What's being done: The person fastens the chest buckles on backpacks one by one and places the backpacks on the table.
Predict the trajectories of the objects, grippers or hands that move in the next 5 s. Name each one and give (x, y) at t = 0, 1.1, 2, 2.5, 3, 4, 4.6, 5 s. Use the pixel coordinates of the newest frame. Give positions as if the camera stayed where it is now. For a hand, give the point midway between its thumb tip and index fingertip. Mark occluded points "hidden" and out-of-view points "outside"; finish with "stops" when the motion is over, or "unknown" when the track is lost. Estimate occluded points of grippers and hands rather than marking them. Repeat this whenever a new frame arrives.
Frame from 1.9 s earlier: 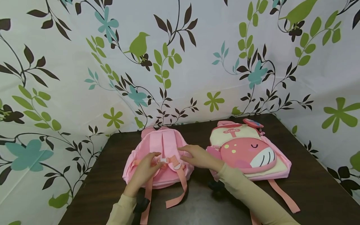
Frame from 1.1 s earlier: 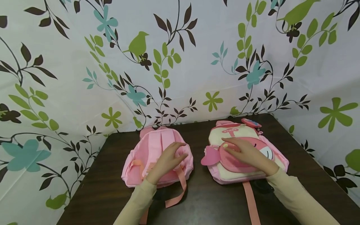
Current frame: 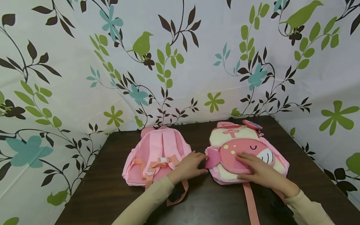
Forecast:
pink and cream whale backpack: (247, 153) (247, 153) (243, 151) (235, 149) (224, 147) (223, 143) stops
left hand: (208, 166) (209, 168) (209, 155) (206, 146) (202, 138) (204, 133) (197, 135) (195, 132)
right hand: (237, 169) (235, 173) (238, 166) (237, 159) (229, 157) (216, 148) (221, 142) (229, 137)

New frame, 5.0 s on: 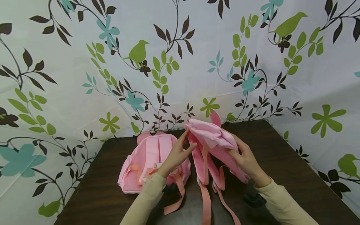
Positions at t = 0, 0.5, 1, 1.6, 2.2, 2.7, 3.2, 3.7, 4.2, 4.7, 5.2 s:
pink and cream whale backpack: (217, 146) (215, 145) (217, 145) (224, 144) (228, 146) (223, 151) (220, 153) stops
left hand: (191, 136) (192, 132) (204, 146) (215, 158) (225, 167) (218, 168) (214, 169) (213, 169) (213, 170) (211, 168) (209, 164)
right hand: (225, 140) (231, 135) (232, 134) (245, 126) (255, 126) (254, 140) (255, 151) (256, 156) (256, 158) (256, 155) (249, 149)

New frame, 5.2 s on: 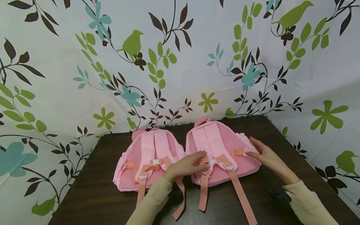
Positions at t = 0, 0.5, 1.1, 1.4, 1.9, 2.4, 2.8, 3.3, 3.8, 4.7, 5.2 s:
left hand: (207, 162) (207, 164) (208, 166) (207, 169) (201, 169) (201, 166) (203, 162) (206, 153) (207, 151) (209, 154) (210, 157)
right hand: (249, 147) (237, 150) (219, 161) (219, 165) (220, 166) (221, 166) (220, 165) (220, 156) (220, 149) (216, 152) (216, 155)

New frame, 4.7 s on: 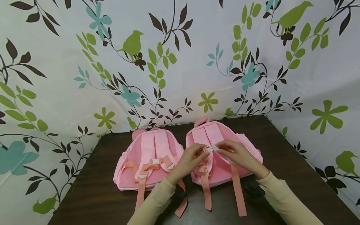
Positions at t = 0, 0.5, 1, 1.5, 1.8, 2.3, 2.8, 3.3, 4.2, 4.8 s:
left hand: (209, 153) (209, 157) (209, 160) (210, 160) (210, 160) (211, 159) (211, 160) (212, 161) (213, 162) (214, 170)
right hand: (216, 151) (216, 155) (215, 158) (214, 159) (215, 160) (215, 160) (214, 161) (214, 162) (215, 163) (215, 166)

